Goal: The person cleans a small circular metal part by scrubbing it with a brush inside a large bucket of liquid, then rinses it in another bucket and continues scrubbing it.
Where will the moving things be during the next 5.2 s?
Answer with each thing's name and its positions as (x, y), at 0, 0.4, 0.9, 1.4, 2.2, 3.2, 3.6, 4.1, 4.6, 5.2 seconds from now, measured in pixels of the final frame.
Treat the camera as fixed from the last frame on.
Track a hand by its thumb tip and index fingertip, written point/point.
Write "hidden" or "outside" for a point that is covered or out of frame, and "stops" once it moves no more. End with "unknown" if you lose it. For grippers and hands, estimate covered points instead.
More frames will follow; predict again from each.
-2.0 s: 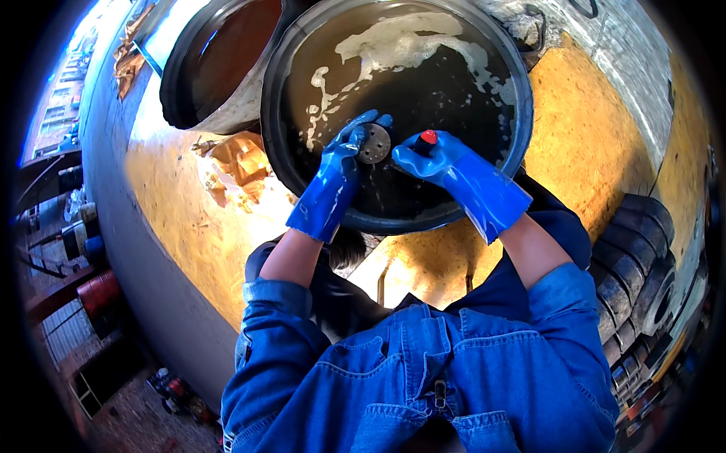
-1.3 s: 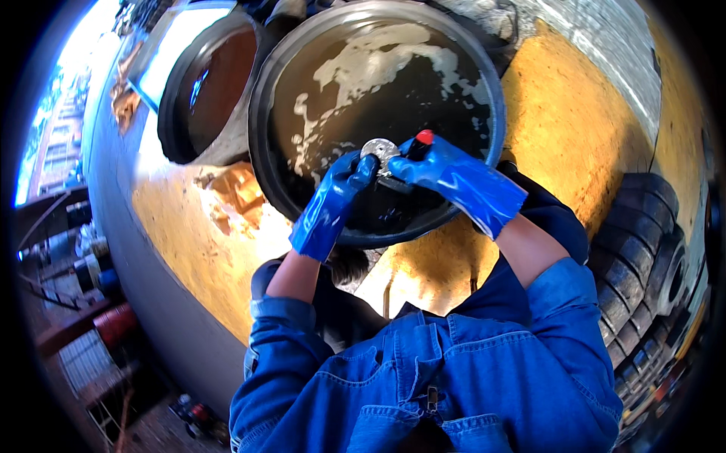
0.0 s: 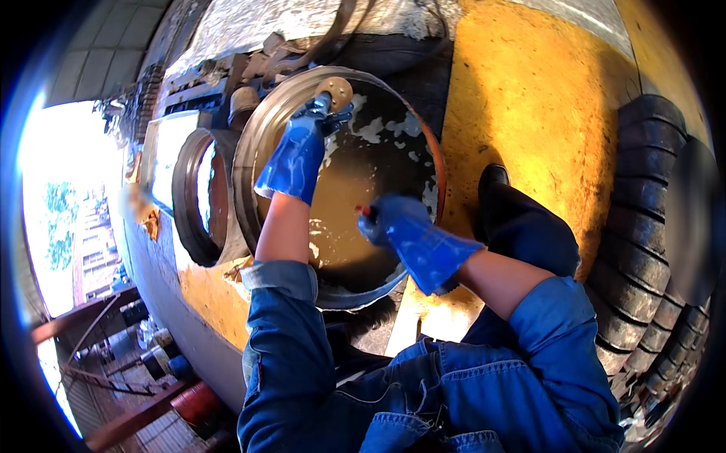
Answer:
small round perforated metal disc: (335, 94) (337, 159) (335, 207) (330, 129) (354, 74) (298, 229) (322, 215) (320, 222) (312, 228) (325, 231)
brush with red-tipped black handle: (369, 214) (367, 183) (358, 197) (375, 209) (372, 224) (345, 197) (346, 210) (356, 205) (334, 238) (333, 234)
left hand: (308, 82)/(322, 82) (329, 168)/(339, 167) (328, 211)/(336, 189) (310, 118)/(320, 115) (327, 64)/(343, 64) (292, 235)/(299, 230) (311, 225)/(324, 219) (300, 219)/(315, 212) (296, 226)/(309, 217) (313, 227)/(323, 219)
right hand: (368, 221)/(379, 222) (347, 188)/(346, 188) (353, 210)/(362, 205) (376, 220)/(383, 223) (378, 230)/(384, 228) (330, 210)/(341, 207) (331, 226)/(341, 224) (347, 207)/(336, 195) (345, 244)/(315, 238) (326, 240)/(313, 231)

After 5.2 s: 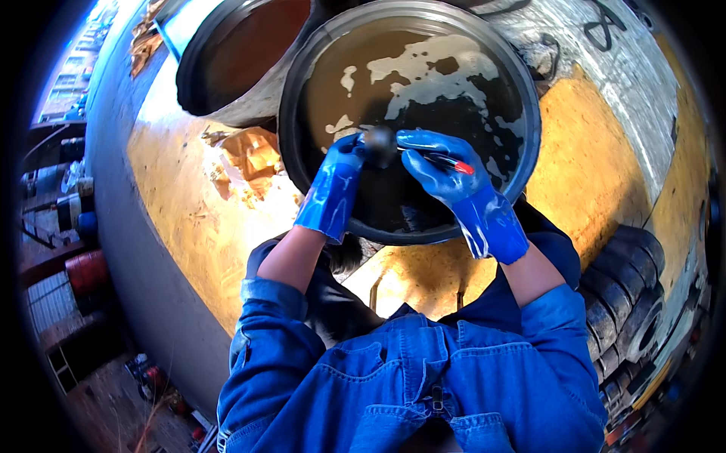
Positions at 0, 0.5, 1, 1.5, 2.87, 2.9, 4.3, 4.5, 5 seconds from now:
small round perforated metal disc: (378, 146) (208, 159) (257, 118) hidden hidden hidden hidden hidden hidden
brush with red-tipped black handle: (427, 155) (440, 138) (448, 131) (441, 136) (446, 146) (451, 144) (433, 153) stops
left hand: (371, 135)/(381, 134) (204, 155)/(215, 145) (257, 121)/(264, 113) (350, 168)/(347, 156) (347, 174)/(347, 169) (349, 172)/(349, 166) (346, 201)/(343, 194) (348, 203)/(346, 196) (346, 218)/(343, 209)
right hand: (412, 155)/(408, 138) (428, 139)/(427, 128) (434, 131)/(433, 122) (433, 134)/(429, 127) (432, 140)/(430, 142) (432, 141)/(430, 138) (425, 155)/(422, 147) (424, 156)/(421, 148) (425, 155)/(421, 153)

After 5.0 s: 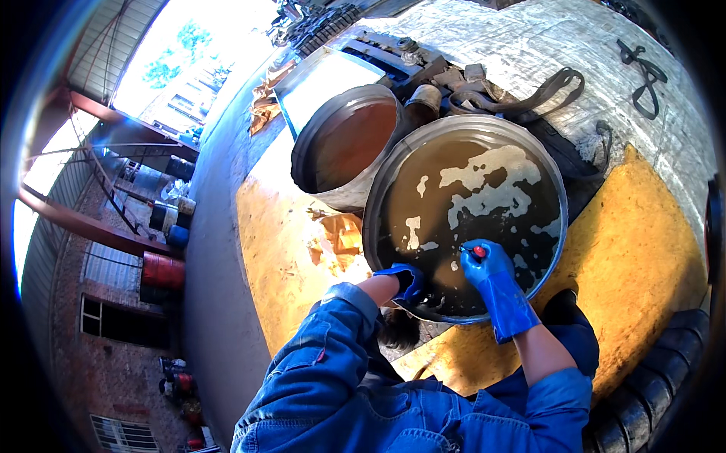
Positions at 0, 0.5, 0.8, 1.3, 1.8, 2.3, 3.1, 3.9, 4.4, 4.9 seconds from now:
small round perforated metal disc: hidden hidden hidden hidden hidden (423, 260) (437, 241) (444, 255) (433, 236) (434, 226)
brush with red-tipped black handle: (472, 251) (471, 251) (468, 251) (466, 248) (467, 253) (482, 241) (468, 240) (458, 254) (470, 222) (462, 234)
left hand: (407, 302)/(407, 295) (440, 279)/(438, 274) (415, 298)/(412, 295) (408, 286)/(405, 285) (407, 274)/(408, 271) (419, 268)/(420, 266) (435, 248)/(441, 240) (448, 261)/(457, 246) (432, 233)/(438, 231) (427, 224)/(433, 224)
right hand: (467, 252)/(465, 251) (465, 253)/(464, 252) (462, 256)/(464, 254) (460, 256)/(464, 252) (462, 260)/(466, 255) (470, 249)/(473, 250) (454, 241)/(456, 242) (462, 266)/(465, 261) (464, 221)/(463, 219) (455, 233)/(455, 227)

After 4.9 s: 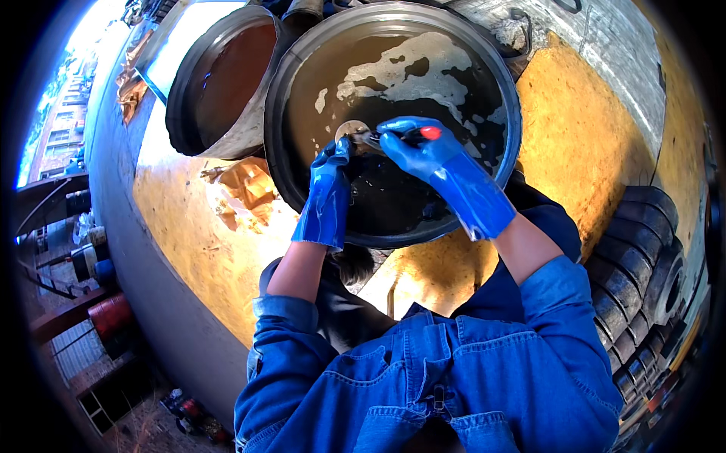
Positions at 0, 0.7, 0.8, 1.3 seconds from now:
small round perforated metal disc: (353, 137) (435, 77) (464, 52) (446, 70)
brush with red-tipped black handle: (397, 137) (410, 198) (415, 197) (392, 203)
left hand: (344, 138)/(351, 136) (432, 68)/(427, 62) (452, 45)/(448, 47) (448, 50)/(441, 50)
right hand: (389, 137)/(385, 131) (419, 208)/(420, 204) (420, 209)/(421, 203) (419, 207)/(412, 202)

